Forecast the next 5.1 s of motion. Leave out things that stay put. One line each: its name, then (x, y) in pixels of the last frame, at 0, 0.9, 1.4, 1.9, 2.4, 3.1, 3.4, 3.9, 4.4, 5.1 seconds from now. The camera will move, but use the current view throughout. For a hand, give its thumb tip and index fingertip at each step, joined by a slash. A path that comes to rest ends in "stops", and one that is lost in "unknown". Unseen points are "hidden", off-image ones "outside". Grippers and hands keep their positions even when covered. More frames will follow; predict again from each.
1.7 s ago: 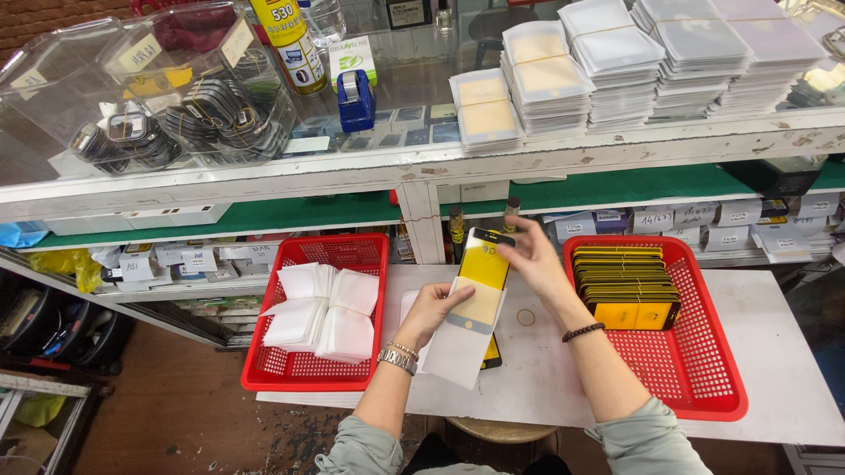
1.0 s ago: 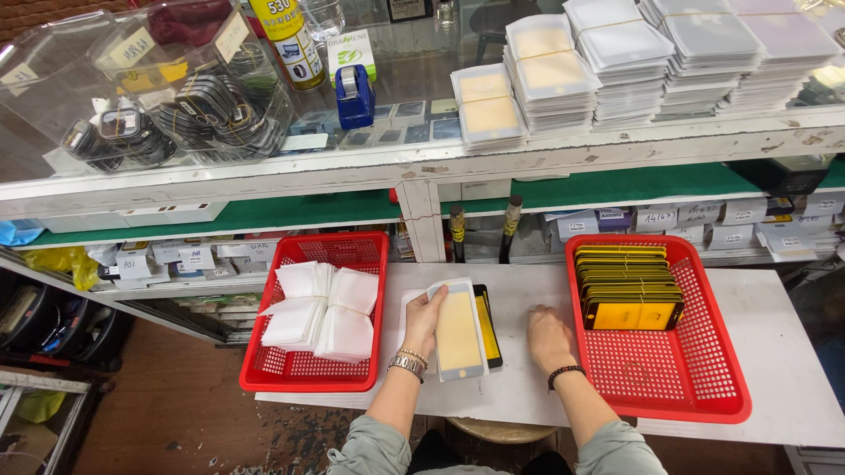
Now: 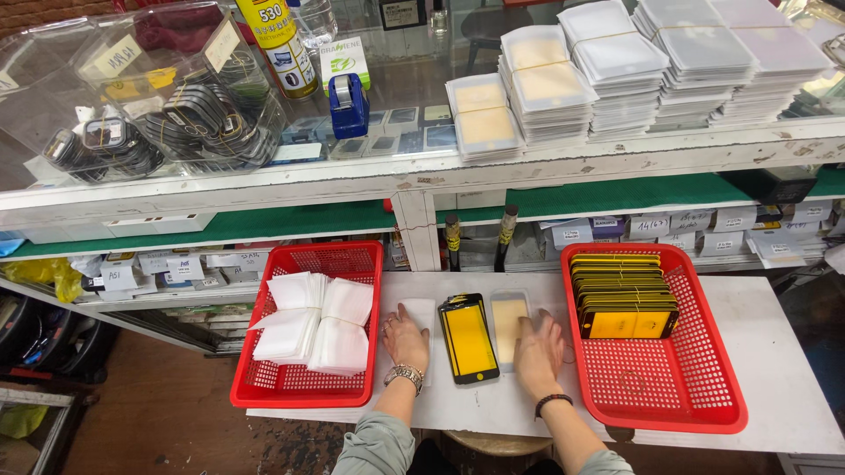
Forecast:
yellow and black screen protector: (469, 339) (470, 312) (512, 246) (500, 262) (470, 329) (514, 326) stops
translucent white sleeve: (416, 327) (437, 316) (471, 302) (462, 329) (470, 324) (514, 326) stops
bundle of white sleeves: (342, 325) (342, 325) (342, 325) (342, 325) (342, 325) (345, 316) (352, 317) (439, 282) (453, 311) (445, 318)
thin rubber band: (343, 319) (343, 319) (343, 319) (343, 319) (343, 319) (385, 299) (404, 290) (437, 274) (463, 311) (567, 352)
left hand: (429, 328)/(395, 295) (439, 285)/(442, 286) (475, 301)/(475, 298) (465, 292)/(472, 297) (464, 269)/(472, 275) (355, 303)/(318, 300) (362, 314)/(331, 304) (438, 273)/(415, 251) (453, 310)/(443, 285) (442, 314)/(430, 289)
right hand: (520, 336)/(522, 311) (469, 313)/(467, 304) (502, 255)/(507, 232) (495, 274)/(494, 253) (478, 299)/(481, 261) (487, 319)/(490, 294) (479, 317)/(480, 299) (446, 286)/(446, 279) (457, 311)/(459, 317) (526, 266)/(519, 268)

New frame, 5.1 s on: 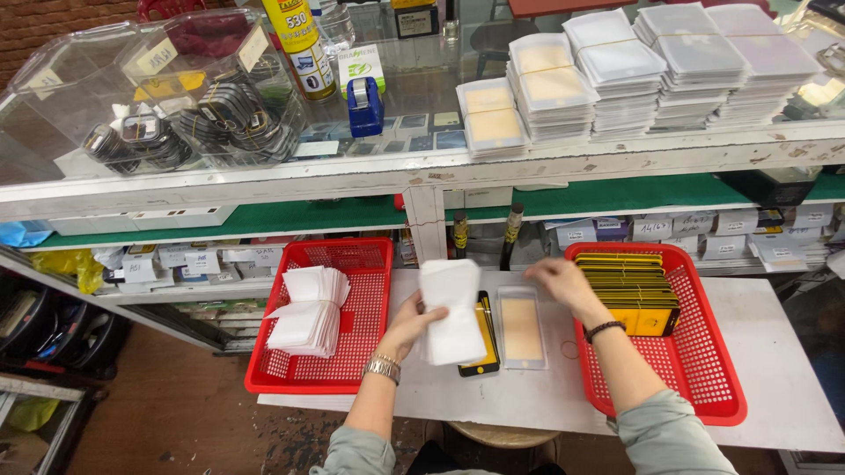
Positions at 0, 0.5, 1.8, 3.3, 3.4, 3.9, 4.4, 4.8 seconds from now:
bundle of white sleeves: (452, 311) (426, 343) (419, 332) stops
yellow and black screen protector: (483, 338) (483, 338) (484, 332) (495, 300) (518, 313) (525, 331) stops
translucent white sleeve: hidden hidden (437, 315) (495, 301) (518, 313) (525, 331) stops
yellow and black screen protector: hidden hidden hidden hidden (471, 303) (472, 304) (495, 266) (527, 231)
translucent white sleeve: hidden hidden hidden hidden hidden (423, 333) (432, 317) (469, 311)
left hand: (449, 310)/(437, 287) (422, 322)/(407, 315) (445, 293)/(439, 293) (472, 266)/(476, 267) (457, 272)/(444, 264) (430, 318)/(394, 285) (430, 296)/(403, 275) (471, 297)/(472, 299)
right hand: (531, 265)/(523, 268) (388, 314)/(390, 305) (483, 334)/(490, 320) (502, 299)/(521, 255) (524, 311)/(529, 279) (465, 319)/(492, 290) (495, 280)/(503, 270) (518, 252)/(529, 228)

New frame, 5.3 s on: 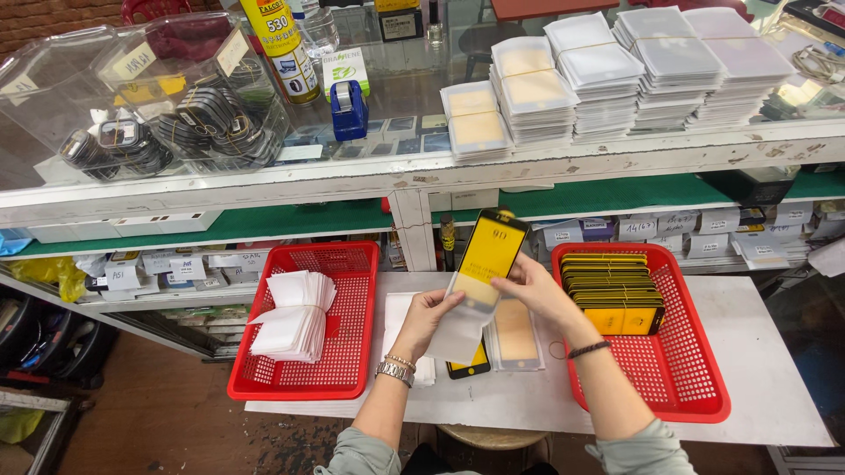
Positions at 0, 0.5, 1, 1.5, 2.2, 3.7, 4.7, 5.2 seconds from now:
yellow and black screen protector: (487, 261) (465, 310) (513, 323) (513, 323) (513, 323) hidden hidden hidden
translucent white sleeve: (463, 319) (465, 310) (513, 323) (513, 323) (513, 323) hidden hidden hidden
yellow and black screen protector: (467, 354) (467, 354) (467, 354) (468, 328) (500, 249) (510, 323) (511, 329) (511, 329)
translucent white sleeve: hidden hidden (413, 337) (416, 332) (453, 321) (510, 324) stops
yellow and black screen protector: hidden hidden hidden hidden (464, 343) (464, 343) (503, 254) (496, 251)
translucent white sleeve: hidden hidden hidden hidden hidden (411, 336) (432, 326) (460, 326)
left hand: (461, 295)/(468, 298) (454, 268)/(462, 274) (421, 328)/(384, 296) (418, 307)/(409, 297) (457, 297)/(453, 310) (419, 328)/(382, 296) (435, 302)/(432, 308) (468, 314)/(442, 326)
right hand: (493, 280)/(490, 254) (481, 308)/(500, 258) (470, 331)/(490, 313) (468, 329)/(482, 313) (500, 268)/(506, 246) (503, 326)/(505, 302) (499, 266)/(504, 253) (496, 262)/(499, 247)

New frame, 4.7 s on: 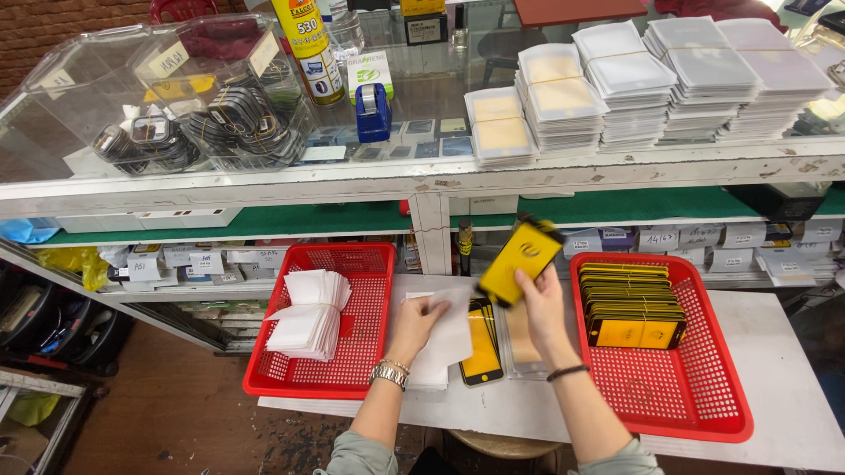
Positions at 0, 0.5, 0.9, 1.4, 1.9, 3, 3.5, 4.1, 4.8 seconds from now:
yellow and black screen protector: (520, 261) (514, 258) (506, 271) (475, 321) (523, 332) stops
translucent white sleeve: (445, 330) (473, 331) (461, 332) (475, 319) (523, 332) stops
yellow and black screen protector: (481, 344) (481, 344) (481, 344) (481, 344) (481, 344) (512, 245) (512, 255) stops
translucent white sleeve: hidden hidden hidden hidden (425, 337) (471, 330) (473, 332) (477, 342) (469, 339)
left hand: (449, 306)/(445, 311) (482, 319)/(455, 330) (474, 306)/(480, 310) (472, 274)/(478, 278) (433, 325)/(403, 301) (476, 318)/(469, 317) (480, 322)/(478, 325) (483, 327)/(479, 328) (474, 312)/(477, 318)
right hand: (515, 273)/(520, 259) (512, 269)/(515, 254) (507, 281)/(508, 261) (489, 308)/(496, 273) (524, 333)/(524, 306) (510, 260)/(516, 238) (511, 270)/(512, 253) (516, 268)/(518, 254) (513, 273)/(509, 257)

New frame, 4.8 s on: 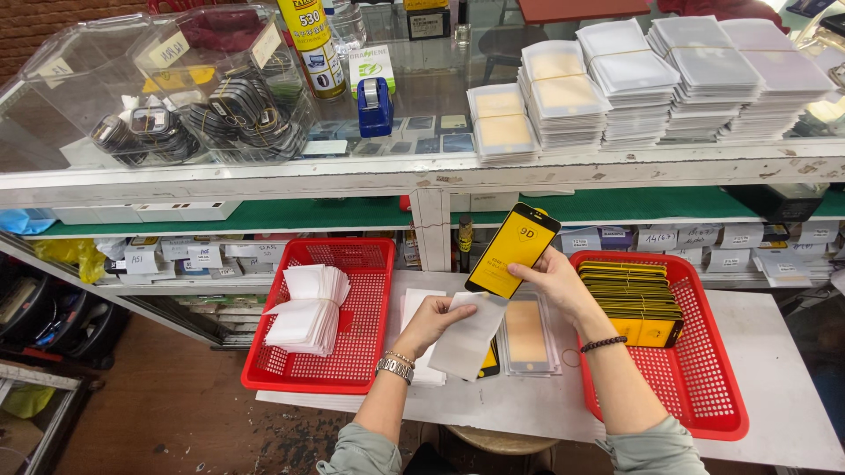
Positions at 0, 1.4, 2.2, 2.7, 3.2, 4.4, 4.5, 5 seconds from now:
yellow and black screen protector: (512, 252) (524, 330) (526, 332) (526, 332) (526, 332) hidden hidden hidden
translucent white sleeve: (467, 335) (524, 330) (526, 332) (526, 332) (526, 332) hidden hidden hidden
yellow and black screen protector: hidden (473, 341) (480, 334) (514, 248) (504, 261) (531, 341) stops
translucent white sleeve: hidden (424, 335) (433, 309) (468, 328) (468, 331) (531, 341) stops
left hand: (473, 309)/(475, 315) (432, 330)/(398, 296) (423, 277)/(427, 277) (476, 306)/(478, 301) (471, 299)/(475, 303) (430, 329)/(401, 295) (430, 330)/(409, 298) (413, 314)/(415, 307)
right hand: (512, 270)/(509, 254) (504, 328)/(507, 308) (474, 334)/(487, 316) (510, 259)/(518, 240) (501, 273)/(504, 252) (453, 344)/(490, 306) (456, 344)/(490, 307) (463, 344)/(495, 306)

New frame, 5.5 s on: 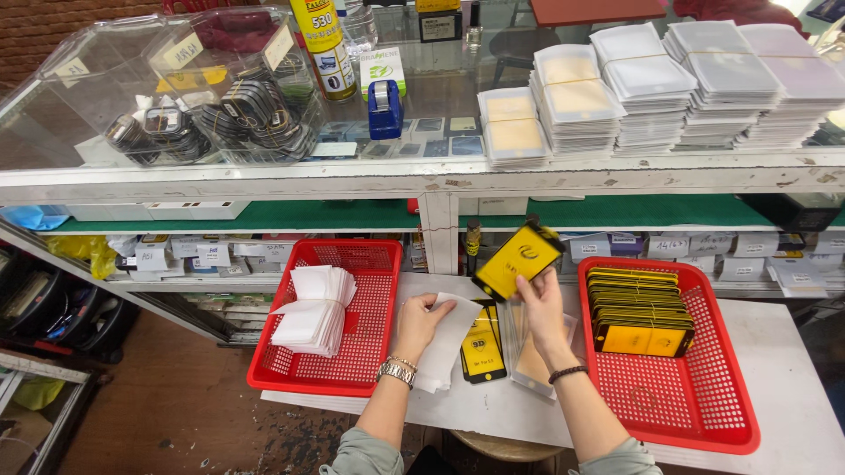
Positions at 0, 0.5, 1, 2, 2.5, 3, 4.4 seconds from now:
yellow and black screen protector: (519, 261) (515, 258) (489, 304) (538, 341) stops
translucent white sleeve: (445, 332) (458, 323) (476, 335) (538, 341) stops
yellow and black screen protector: (481, 342) (481, 342) (480, 340) (480, 337) (478, 341) (497, 300) (503, 280)
translucent white sleeve: hidden hidden hidden (449, 350) (452, 321) (449, 331) (477, 337)
left hand: (452, 305)/(438, 312) (468, 296)/(469, 298) (485, 293)/(490, 295) (444, 324)/(432, 312) (458, 296)/(457, 295) (451, 304)/(452, 302) (480, 301)/(489, 304)
right hand: (517, 275)/(522, 265) (515, 278)/(521, 259) (509, 274)/(507, 251) (471, 344)/(498, 320) (475, 334)/(496, 317) (496, 306)/(512, 290) (503, 301)/(498, 284)

